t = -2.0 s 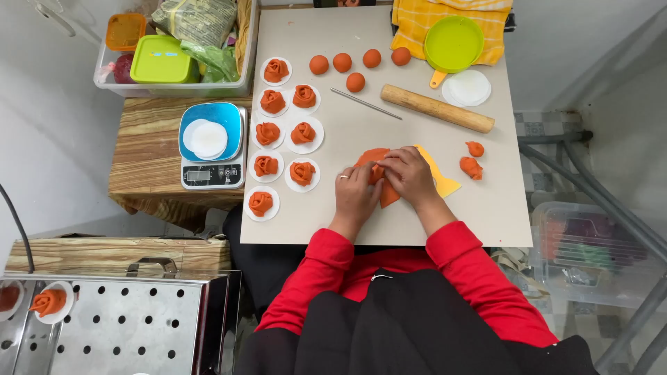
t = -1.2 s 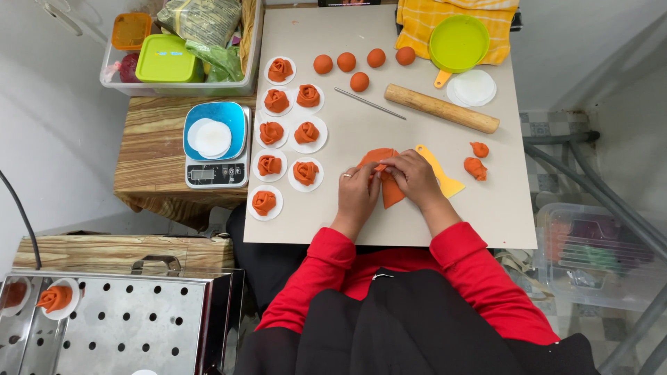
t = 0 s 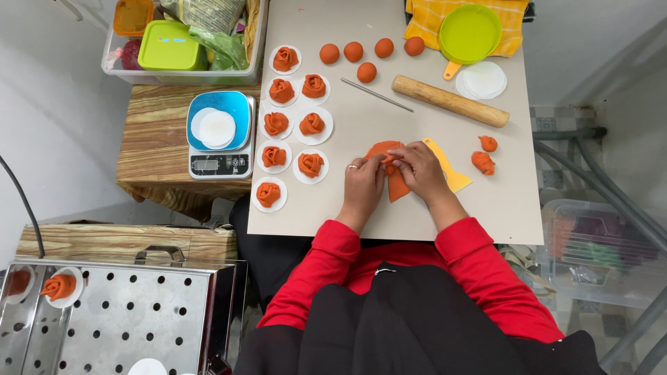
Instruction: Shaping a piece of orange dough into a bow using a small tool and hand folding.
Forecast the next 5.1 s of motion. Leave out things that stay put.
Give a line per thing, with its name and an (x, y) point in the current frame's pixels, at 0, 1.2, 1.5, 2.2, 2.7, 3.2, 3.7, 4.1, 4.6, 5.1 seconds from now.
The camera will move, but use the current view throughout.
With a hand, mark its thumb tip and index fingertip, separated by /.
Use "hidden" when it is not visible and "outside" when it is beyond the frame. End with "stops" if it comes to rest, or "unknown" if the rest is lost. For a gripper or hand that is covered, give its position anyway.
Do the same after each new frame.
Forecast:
left hand: (381, 165)/(384, 160) (380, 166)/(387, 162) (385, 174)/(389, 162) (389, 169)/(390, 162) (391, 170)/(386, 157) (384, 171)/(384, 159) (387, 176)/(387, 159) (386, 178)/(385, 161) (385, 179)/(386, 161) (399, 184)/(386, 165)
right hand: (394, 160)/(391, 153) (394, 160)/(395, 162) (395, 160)/(395, 161) (395, 159)/(394, 158) (394, 161)/(394, 147) (395, 159)/(396, 146) (394, 161)/(395, 147) (394, 160)/(396, 147) (394, 159)/(395, 146) (408, 155)/(399, 157)

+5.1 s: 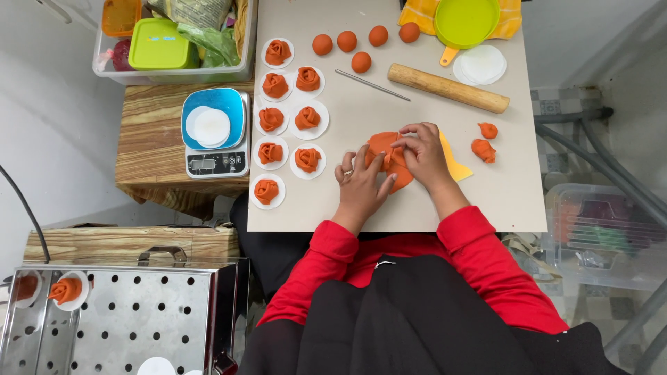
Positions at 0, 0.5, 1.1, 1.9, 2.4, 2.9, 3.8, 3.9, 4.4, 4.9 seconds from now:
left hand: (396, 176)/(382, 157) (398, 178)/(384, 156) (384, 166)/(386, 154) (383, 165)/(385, 157) (384, 163)/(385, 157) (382, 159)/(385, 156) (392, 163)/(385, 156) (393, 165)/(384, 155) (387, 164)/(378, 161) (383, 166)/(377, 153)
right hand: (405, 145)/(396, 148) (405, 144)/(397, 146) (392, 155)/(391, 151) (387, 154)/(389, 150) (388, 151)/(393, 150) (396, 146)/(396, 154) (397, 152)/(391, 150) (397, 152)/(390, 149) (400, 152)/(393, 148) (416, 138)/(403, 140)

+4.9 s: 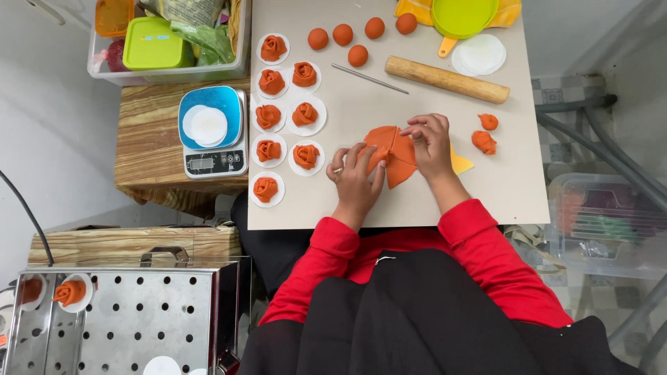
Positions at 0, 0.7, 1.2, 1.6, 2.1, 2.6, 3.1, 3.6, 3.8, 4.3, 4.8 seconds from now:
thin metal rod: (370, 79) (370, 79) (370, 79) (370, 79) (370, 79) (370, 79) (370, 79) (370, 79) (370, 79) (372, 82) (408, 94)
left hand: (382, 161)/(375, 148) (365, 157)/(365, 156) (376, 159)/(375, 149) (392, 167)/(386, 160) (403, 183)/(393, 177) (396, 177)/(391, 182) (402, 185)/(391, 180) (395, 181)/(391, 183) (395, 179)/(391, 181) (394, 176)/(387, 178) (379, 161)/(379, 163)
right hand: (414, 131)/(402, 134) (429, 137)/(422, 161) (413, 135)/(411, 127) (409, 133)/(408, 131) (403, 134)/(403, 132) (405, 133)/(404, 133) (398, 179)/(403, 169) (405, 163)/(408, 161) (407, 152)/(410, 148) (387, 91)/(390, 89) (422, 115)/(428, 110)

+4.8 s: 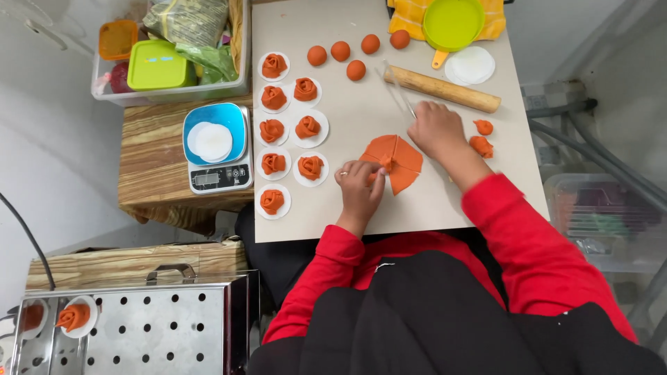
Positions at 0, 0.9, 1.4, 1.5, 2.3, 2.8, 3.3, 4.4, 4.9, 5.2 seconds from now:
thin metal rod: (404, 104) (418, 182) (420, 191) (420, 191) (419, 198) (415, 206) (435, 210) (448, 169) stops
left hand: (382, 169)/(382, 170) (428, 215)/(412, 175) (423, 227)/(409, 187) (423, 226)/(408, 185) (411, 221)/(402, 192) (401, 223)/(398, 200) (387, 211)/(380, 200) (397, 199)/(392, 181) (388, 183)/(392, 177) (384, 177)/(387, 173)
right hand: (419, 124)/(424, 119) (450, 187)/(440, 184) (446, 203)/(433, 197) (445, 203)/(432, 197) (429, 215)/(429, 197) (425, 215)/(423, 208) (447, 214)/(448, 211) (396, 190)/(397, 186) (402, 184)/(403, 168) (401, 171)/(404, 169)

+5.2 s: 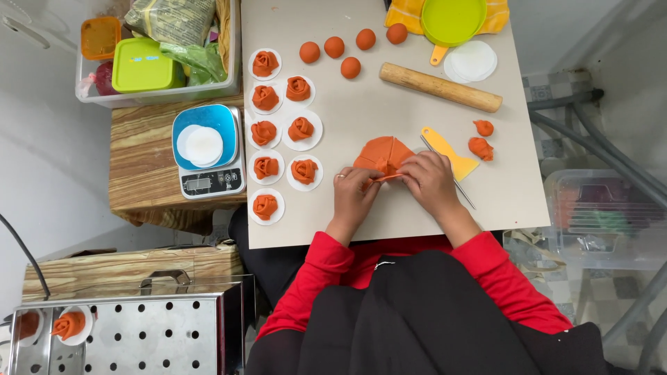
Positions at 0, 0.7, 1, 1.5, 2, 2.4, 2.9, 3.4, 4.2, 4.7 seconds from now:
left hand: (380, 181)/(383, 177) (367, 180)/(371, 175) (368, 182)/(370, 175) (373, 177)/(373, 165) (372, 172)/(372, 171) (371, 170)/(373, 170) (371, 170)/(374, 164) (370, 171)/(370, 164) (374, 174)/(375, 162) (386, 173)/(383, 162)

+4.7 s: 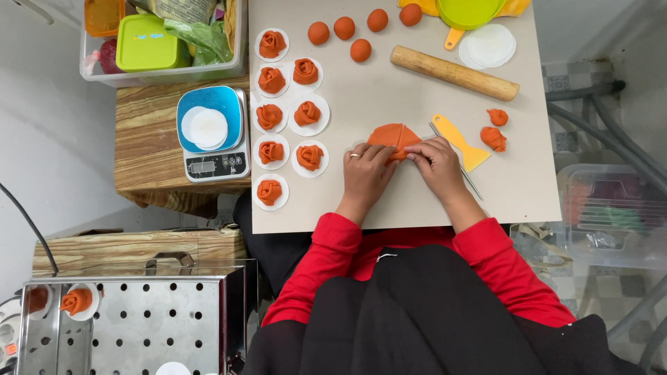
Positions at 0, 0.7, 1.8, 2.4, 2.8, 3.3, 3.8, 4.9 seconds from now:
left hand: (395, 161)/(392, 149) (396, 157)/(394, 151) (397, 152)/(395, 148) (394, 149)/(390, 144) (391, 150)/(388, 144) (380, 150)/(383, 140) (389, 157)/(384, 143) (383, 156)/(377, 138)

